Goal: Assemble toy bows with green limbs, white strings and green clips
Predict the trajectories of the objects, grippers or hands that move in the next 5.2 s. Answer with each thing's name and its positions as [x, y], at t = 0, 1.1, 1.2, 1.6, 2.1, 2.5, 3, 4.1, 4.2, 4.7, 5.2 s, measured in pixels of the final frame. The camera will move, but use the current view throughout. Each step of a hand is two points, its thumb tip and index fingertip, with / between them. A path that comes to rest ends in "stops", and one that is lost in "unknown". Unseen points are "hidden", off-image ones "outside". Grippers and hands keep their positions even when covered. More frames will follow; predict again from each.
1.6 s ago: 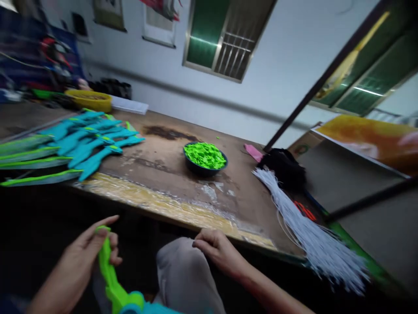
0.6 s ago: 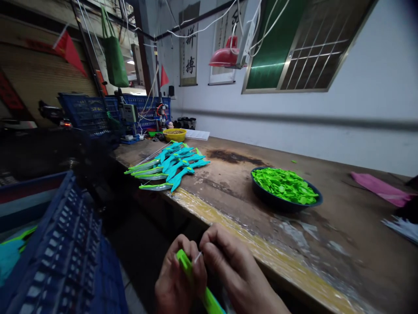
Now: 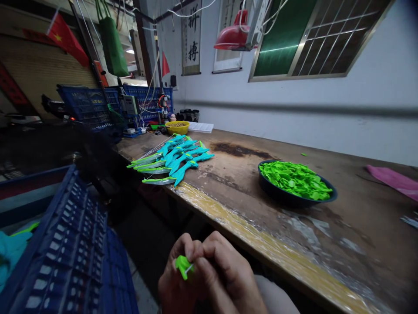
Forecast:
teal toy bow with green limbs: [184, 267] [206, 240] [206, 241] [210, 241] [212, 244] [212, 245] [213, 242] [217, 279] [217, 280] [220, 281] [219, 286]
white string: [190, 269] [216, 244] [218, 249] [215, 245] [217, 247] [222, 253] hidden [223, 249] [224, 249] [232, 267] [230, 260]
left hand: [173, 259]/[188, 263] [207, 239]/[208, 232] [210, 240]/[210, 237] [217, 238]/[220, 249] [218, 243]/[221, 251] [222, 243]/[222, 256] [222, 241]/[220, 248] [222, 242]/[220, 256] [221, 242]/[219, 254] stops
right hand: [200, 259]/[190, 269] [221, 221]/[216, 228] [230, 214]/[224, 221] [221, 248]/[220, 255] [218, 243]/[225, 253] [222, 252]/[227, 259] [228, 249]/[221, 253] [224, 245]/[223, 259] [224, 243]/[224, 259] [225, 238]/[227, 250] [229, 251]/[222, 251]

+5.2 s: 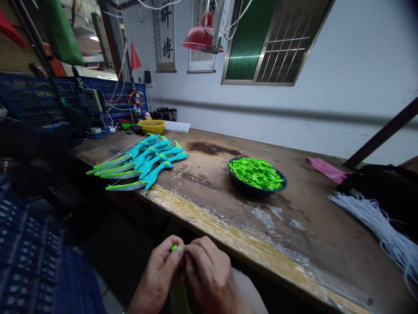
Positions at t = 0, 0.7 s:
white string: [190, 264] [187, 256]
right hand: [190, 254]/[182, 257] [192, 259]/[188, 264]

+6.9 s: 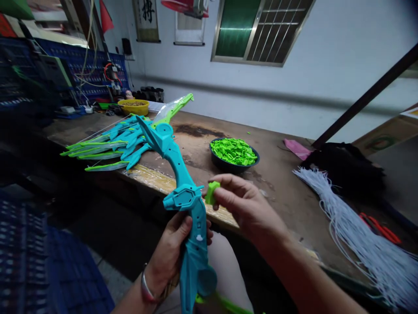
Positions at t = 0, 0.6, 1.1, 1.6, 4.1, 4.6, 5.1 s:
teal toy bow with green limbs: [187, 197] [194, 203] [198, 191] [206, 199] [196, 210] [185, 187] [177, 173]
green plastic clip: [212, 193] [207, 215] [205, 200] [208, 209] [191, 216] hidden hidden
left hand: [194, 214]/[201, 211] [197, 218]/[198, 205] [202, 207]/[206, 195] [207, 215]/[213, 201] unknown
right hand: [213, 184]/[210, 180] [212, 215]/[210, 210] [211, 204]/[210, 195] [220, 204]/[218, 209] [196, 212]/[198, 210] [227, 152]/[230, 150] [232, 143]/[234, 145]

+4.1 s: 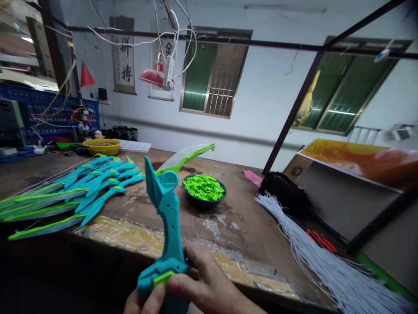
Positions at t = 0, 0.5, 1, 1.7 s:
teal toy bow with green limbs: [168, 269] [157, 240] [149, 222] [169, 238]
right hand: [168, 272]/[171, 268] [199, 189]/[201, 186] [202, 181]/[204, 182] [176, 251]/[179, 253]

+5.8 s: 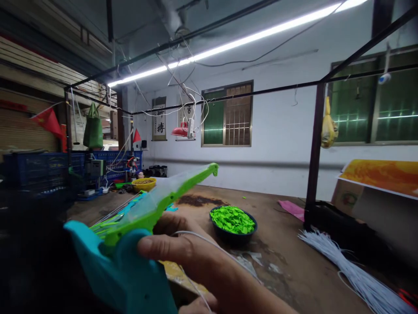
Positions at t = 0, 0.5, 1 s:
teal toy bow with green limbs: hidden [172, 269] [162, 242]
white string: hidden [212, 247] [197, 256]

